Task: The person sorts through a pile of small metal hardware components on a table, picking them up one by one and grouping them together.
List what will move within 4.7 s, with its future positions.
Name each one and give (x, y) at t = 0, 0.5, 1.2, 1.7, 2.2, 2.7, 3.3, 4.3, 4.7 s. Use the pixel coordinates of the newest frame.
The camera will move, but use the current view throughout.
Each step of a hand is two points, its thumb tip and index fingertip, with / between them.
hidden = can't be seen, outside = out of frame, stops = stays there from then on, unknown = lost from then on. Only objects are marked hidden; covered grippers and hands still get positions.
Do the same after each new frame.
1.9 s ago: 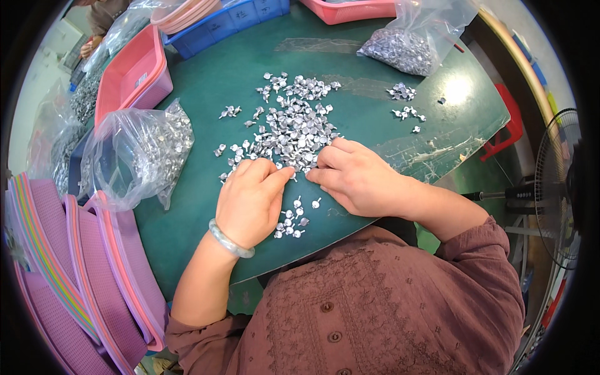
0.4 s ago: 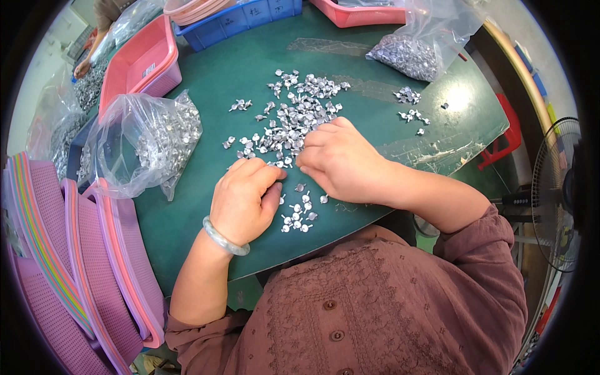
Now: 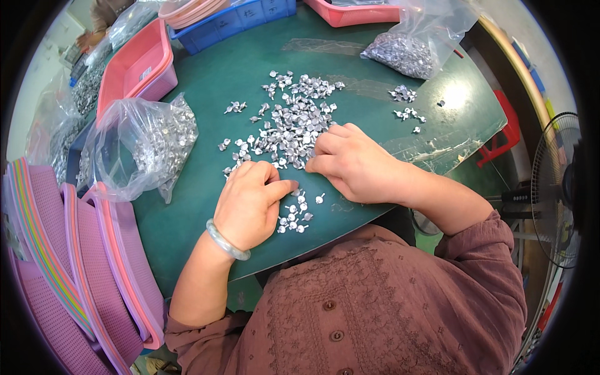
small silver metal component: hidden (291, 171) (290, 177) (294, 179) (292, 195) (292, 195) (292, 195) hidden hidden
small silver metal component: hidden hidden hidden (299, 164) (302, 174) (297, 173) (298, 176) (299, 182) hidden
small silver metal component: hidden hidden hidden hidden hidden hidden (303, 162) (313, 179) (315, 177)
left hand: (271, 195)/(290, 185) (266, 189)/(282, 179) (265, 184)/(277, 175) (266, 190)/(287, 176) (265, 192)/(284, 184) (264, 190)/(283, 181) (266, 191)/(287, 177) (274, 195)/(297, 183) (306, 186)/(309, 180)
right hand: (326, 174)/(315, 171) (303, 173)/(298, 167) (299, 177)/(300, 174) (311, 167)/(303, 163) (308, 178)/(302, 170) (304, 173)/(302, 170) (313, 162)/(304, 159) (332, 163)/(321, 160) (323, 173)/(319, 164)

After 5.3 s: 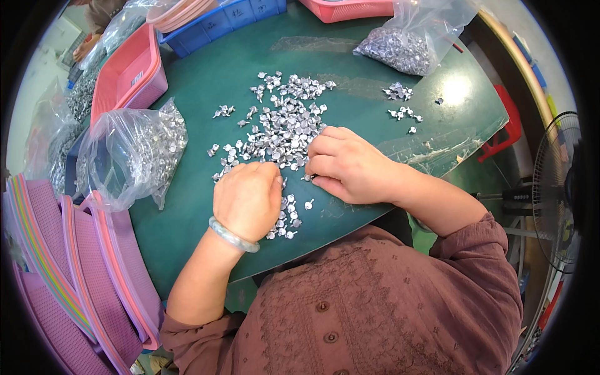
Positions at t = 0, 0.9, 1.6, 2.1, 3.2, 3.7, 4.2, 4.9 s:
small silver metal component: (307, 177) (307, 179) (305, 177) (303, 185) (309, 198) stops
small silver metal component: hidden hidden hidden hidden (300, 172) (299, 173) (301, 174) (305, 200)
left hand: (272, 179)/(273, 180) (282, 198)/(287, 195) (275, 194)/(283, 186) (275, 199)/(286, 190) (290, 200)/(295, 194) (286, 191)/(287, 187) (291, 192)/(291, 188) (277, 204)/(302, 195)
right hand: (318, 181)/(317, 176) (319, 179)/(317, 176) (314, 175)/(314, 172) (323, 184)/(310, 183) (308, 178)/(303, 169) (305, 179)/(309, 177) (317, 162)/(307, 160) (329, 163)/(315, 161)

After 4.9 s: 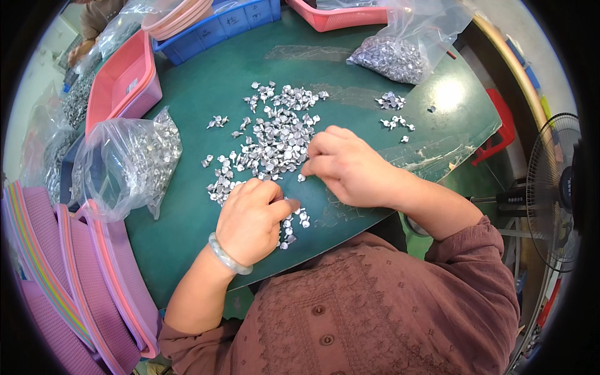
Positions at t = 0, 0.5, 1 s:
small silver metal component: (301, 177) (300, 196) (302, 202)
left hand: (270, 215)/(295, 206) (263, 206)/(281, 195) (295, 207)/(299, 198)
right hand: (321, 173)/(307, 172) (318, 196)/(305, 192) (304, 174)/(299, 170)

